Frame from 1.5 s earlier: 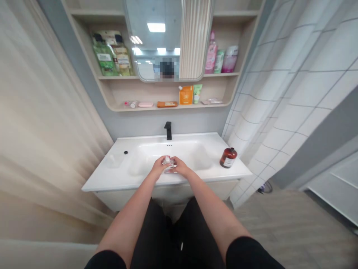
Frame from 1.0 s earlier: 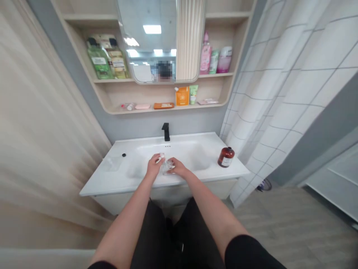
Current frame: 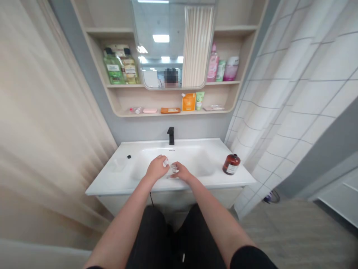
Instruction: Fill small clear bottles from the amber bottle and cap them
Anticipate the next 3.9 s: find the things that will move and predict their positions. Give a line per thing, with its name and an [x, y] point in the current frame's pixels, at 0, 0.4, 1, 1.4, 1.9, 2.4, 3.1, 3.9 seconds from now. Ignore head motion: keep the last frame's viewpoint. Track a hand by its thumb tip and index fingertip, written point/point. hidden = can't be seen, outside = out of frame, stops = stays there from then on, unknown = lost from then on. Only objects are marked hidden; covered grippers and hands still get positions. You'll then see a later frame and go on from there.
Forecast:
amber bottle with white label: [231, 164] [231, 164] [231, 164] [231, 164] [231, 164] [231, 164] [231, 163] [179, 165]
small clear bottle: [173, 170] [172, 171] [172, 171] [171, 171] [169, 169] [164, 169] [161, 166] [160, 166]
white pump cap with tube: [166, 163] [137, 169] [106, 185] [107, 183] stops
left hand: [166, 165]/[168, 163] [139, 170]/[135, 171] [110, 185]/[108, 185] [129, 177]/[128, 174] [170, 177]/[167, 165] [166, 174]/[162, 165] [164, 172]/[160, 163] [164, 170]/[159, 163]
right hand: [171, 177]/[172, 167] [171, 177]/[173, 167] [171, 177]/[173, 167] [171, 177]/[173, 167] [170, 176]/[171, 165] [183, 168]/[185, 161] [222, 164]/[238, 160] [174, 169]/[179, 160]

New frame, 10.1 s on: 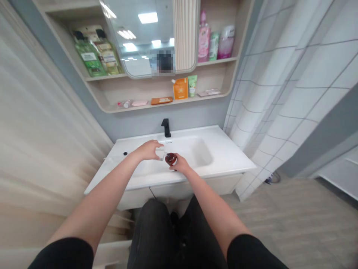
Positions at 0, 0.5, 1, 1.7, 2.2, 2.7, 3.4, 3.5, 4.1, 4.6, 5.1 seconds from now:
small clear bottle: [161, 153] [162, 152] [162, 151] [165, 149] [166, 147] [169, 147] stops
left hand: [160, 159]/[164, 147] [160, 158]/[165, 146] [160, 158]/[166, 146] [161, 155]/[168, 146] [161, 153]/[169, 146] [164, 152]/[169, 148] [168, 150]/[172, 147] [167, 150]/[173, 147] [168, 150]/[174, 148] [168, 148]/[173, 147] [167, 152]/[171, 148]

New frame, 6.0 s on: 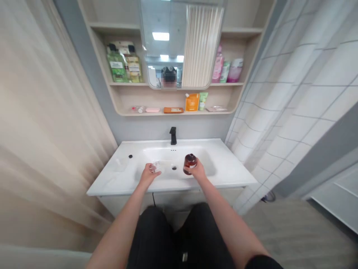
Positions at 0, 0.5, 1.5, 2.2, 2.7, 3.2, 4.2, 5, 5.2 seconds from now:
amber bottle with white label: [190, 164] [203, 163] [232, 161] stops
small clear bottle: [166, 164] [158, 168] [174, 174] [183, 170] [180, 166] [179, 170] stops
white pump cap with tube: [111, 181] [111, 181] [111, 181] [108, 182] [157, 165] [167, 167] [172, 170] stops

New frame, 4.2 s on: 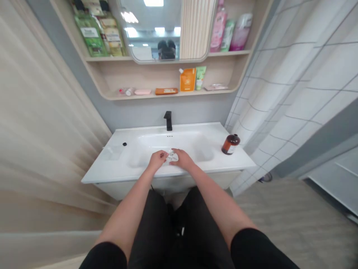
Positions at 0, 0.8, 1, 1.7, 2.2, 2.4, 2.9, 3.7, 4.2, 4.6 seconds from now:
small clear bottle: [173, 157] [174, 157] [173, 158] [173, 158] [173, 157] [174, 157] [174, 157] [116, 161] [106, 162] [106, 162]
white pump cap with tube: [167, 156] [168, 156] [169, 155] [168, 156] [168, 155] [167, 154] [168, 155] [111, 166] [96, 163] [96, 163]
left hand: [168, 154]/[168, 156] [169, 156]/[168, 156] [169, 153]/[165, 160] [168, 158]/[168, 155] [169, 157]/[168, 153] [169, 158]/[169, 154] [170, 156]/[168, 157] [125, 161]/[114, 158] [111, 165]/[94, 162] [131, 160]/[130, 154]
right hand: [170, 164]/[171, 150] [170, 164]/[171, 150] [170, 164]/[170, 150] [170, 164]/[170, 150] [170, 164]/[170, 150] [170, 164]/[171, 150] [170, 164]/[170, 150] [173, 154]/[173, 151] [174, 154]/[174, 153] [190, 151]/[189, 148]

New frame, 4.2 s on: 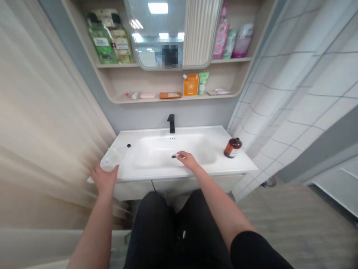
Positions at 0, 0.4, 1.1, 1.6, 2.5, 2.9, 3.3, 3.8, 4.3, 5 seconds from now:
amber bottle with white label: [233, 148] [233, 148] [233, 147] [231, 149] [180, 181] [179, 185] [177, 187] [152, 179] [97, 174] [109, 160]
small black cap: [129, 146] [129, 146] hidden hidden [175, 175] [176, 177] [172, 181] [145, 171] [86, 168] [104, 154]
left hand: [116, 166]/[100, 162] [135, 162]/[134, 155] [133, 148]/[132, 148] unknown
right hand: [177, 156]/[176, 155] [192, 153]/[191, 150] [224, 152]/[243, 144] [223, 151]/[233, 149] [174, 193]/[178, 172] [174, 200]/[177, 175] [172, 201]/[175, 176] [158, 196]/[159, 168] [190, 159]/[189, 156] [191, 159]/[191, 157]

